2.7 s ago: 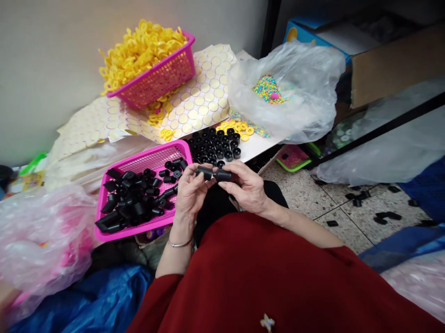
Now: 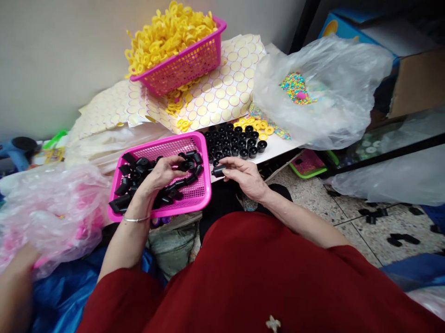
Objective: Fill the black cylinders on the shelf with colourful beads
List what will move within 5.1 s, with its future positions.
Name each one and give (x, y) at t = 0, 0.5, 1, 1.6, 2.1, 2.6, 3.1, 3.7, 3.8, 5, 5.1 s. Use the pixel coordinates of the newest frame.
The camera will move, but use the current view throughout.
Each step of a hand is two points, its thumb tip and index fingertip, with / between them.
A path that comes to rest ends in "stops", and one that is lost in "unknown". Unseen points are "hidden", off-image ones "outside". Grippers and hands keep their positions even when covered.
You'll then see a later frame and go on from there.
black plastic cylinder: (218, 172) (220, 170) (223, 171) (220, 174) (269, 147) (266, 139) stops
small black plastic insert: (184, 166) (205, 172) (209, 175) hidden hidden hidden hidden hidden hidden hidden hidden
black plastic cylinder: hidden hidden hidden hidden hidden hidden hidden (217, 167) (224, 164) (226, 176) (236, 178)
small black plastic inserts: hidden hidden hidden hidden hidden hidden hidden (204, 162) (199, 157) (197, 178) (208, 177)
left hand: (192, 174)/(190, 166) (214, 182)/(214, 170) (216, 186)/(218, 175) (225, 184)/(221, 168) (171, 162)/(172, 161) (167, 159)/(166, 157) (173, 166)/(168, 163) (198, 161)/(202, 157) (196, 158)/(192, 155) (199, 170)/(202, 164) (207, 165)/(213, 165)
right hand: (222, 170)/(218, 162) (225, 173)/(219, 166) (228, 174)/(220, 167) (224, 178)/(218, 169) (263, 150)/(264, 148) (260, 142)/(264, 140) (251, 153)/(254, 147) (209, 173)/(206, 162) (222, 171)/(222, 164) (227, 186)/(225, 173) (234, 187)/(233, 173)

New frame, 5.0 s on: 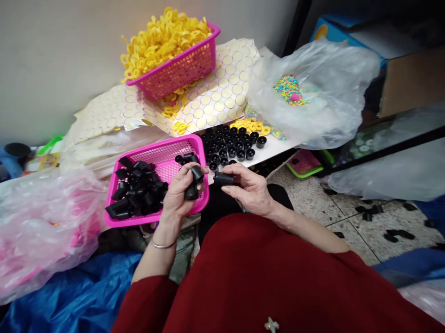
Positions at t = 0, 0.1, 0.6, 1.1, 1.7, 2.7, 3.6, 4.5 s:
black plastic cylinder: (223, 179) (233, 180) (253, 181) (254, 180) (267, 158) hidden hidden hidden
small black plastic inserts: (195, 180) (206, 180) (234, 181) (236, 178) hidden hidden hidden hidden
left hand: (196, 173)/(199, 166) (204, 168)/(210, 168) (236, 170)/(233, 170) (241, 171)/(234, 166) (252, 178)/(244, 166) (180, 168)/(177, 169) (176, 186)/(174, 183) (208, 157)/(208, 176)
right hand: (224, 188)/(222, 175) (231, 189)/(231, 175) (253, 189)/(254, 177) (254, 187)/(253, 177) (261, 162)/(262, 153) (231, 175)/(225, 173) (231, 180)/(229, 180) (231, 178)/(229, 171)

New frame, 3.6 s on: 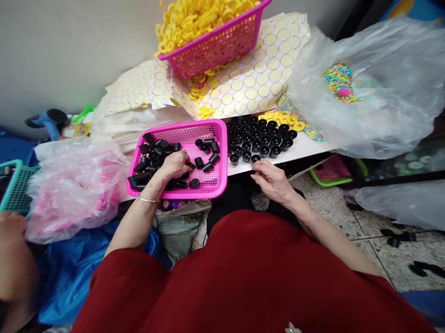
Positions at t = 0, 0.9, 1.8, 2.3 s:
black plastic cylinder: hidden (253, 169) (276, 168) (291, 172)
small black plastic insert: hidden (225, 172) (255, 163) (267, 166)
left hand: (192, 171)/(189, 167) (236, 145)/(231, 166) (267, 163)/(254, 154) (284, 176)/(270, 151)
right hand: (252, 174)/(250, 173) (258, 171)/(254, 164) (273, 175)/(275, 164) (288, 177)/(289, 166)

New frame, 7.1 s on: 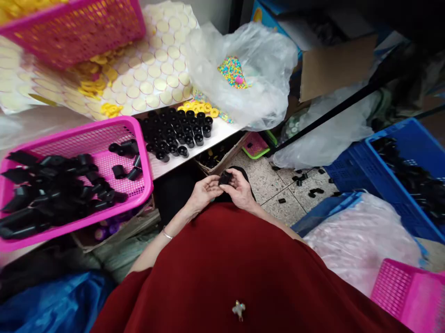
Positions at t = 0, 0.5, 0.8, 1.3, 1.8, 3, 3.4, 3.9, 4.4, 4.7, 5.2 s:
black plastic cylinder: (225, 179) (214, 168) (215, 145) (212, 132) stops
black plastic cylinder: hidden hidden hidden hidden (122, 192) (141, 186) (163, 173) (182, 164) (190, 169) (188, 170) (186, 168)
small black plastic insert: hidden hidden hidden hidden hidden (127, 190) (144, 184) (163, 171) (172, 167) (172, 165) hidden
left hand: (225, 192)/(222, 180) (212, 176)/(215, 171) (186, 181)/(184, 172) (96, 199)/(97, 196) (124, 200)/(128, 192) (144, 193)/(142, 183) (161, 192)/(151, 154) (157, 158)/(164, 162) (164, 155)/(173, 158) (164, 155)/(170, 157) (178, 168)/(183, 159)
right hand: (220, 185)/(225, 170) (212, 178)/(212, 167) (215, 141)/(220, 140) (215, 124)/(218, 129) unknown

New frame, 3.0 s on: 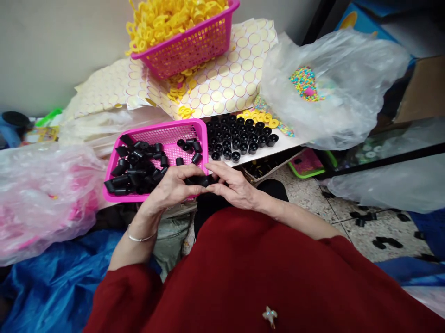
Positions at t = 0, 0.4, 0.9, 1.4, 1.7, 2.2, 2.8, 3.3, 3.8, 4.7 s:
black plastic cylinder: (207, 180) (229, 174) (247, 170) (252, 176) (249, 176) (244, 173) (266, 156) (273, 141) hidden hidden
small black plastic insert: (195, 180) (211, 179) (226, 172) (236, 170) (237, 168) hidden hidden hidden hidden hidden
left hand: (208, 187)/(205, 177) (223, 190)/(221, 155) (224, 159)/(228, 164) (235, 158)/(237, 162) (235, 159)/(234, 161) (238, 171)/(241, 163) (230, 180)/(219, 164) (146, 152)/(144, 148) (156, 161)/(155, 157) (151, 160)/(156, 154)
right hand: (210, 186)/(203, 172) (234, 165)/(229, 166) (255, 170)/(249, 164) (251, 182)/(252, 172) (248, 182)/(249, 173) (241, 180)/(245, 171) (260, 162)/(265, 153) (268, 144)/(272, 141) (270, 149)/(276, 148) (259, 165)/(261, 165)

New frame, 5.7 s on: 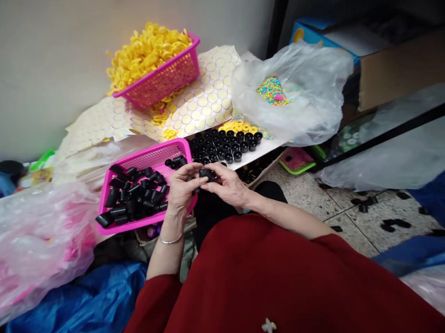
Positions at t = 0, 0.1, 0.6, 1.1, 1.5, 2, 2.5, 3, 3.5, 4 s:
black plastic cylinder: (207, 175) (213, 172) (216, 187) (234, 174) (252, 157) (247, 151) stops
left hand: (209, 178)/(200, 166) (205, 169)/(201, 164) (198, 157)/(203, 173) (225, 171)/(232, 162) (164, 173)/(164, 171) (154, 185)/(161, 177) (157, 186)/(161, 180) (151, 182)/(155, 182) (179, 195)/(178, 195) (188, 198)/(188, 193)
right hand: (201, 184)/(199, 171) (208, 179)/(206, 171) (217, 193)/(209, 182) (231, 179)/(227, 165) (248, 159)/(251, 147) (248, 162)/(253, 151) (233, 173)/(234, 167) (216, 184)/(211, 181) (219, 189)/(215, 188) (189, 200)/(178, 190)

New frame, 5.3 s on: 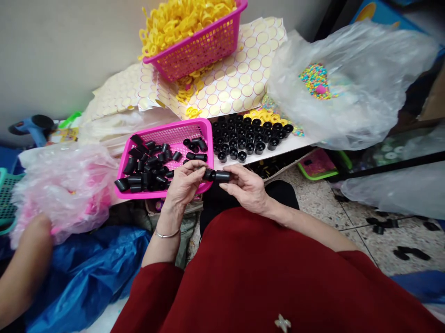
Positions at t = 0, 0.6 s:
black plastic cylinder: (222, 177) (234, 174)
left hand: (207, 168)/(206, 167) (227, 180)/(215, 160)
right hand: (221, 186)/(218, 172) (235, 181)/(231, 164)

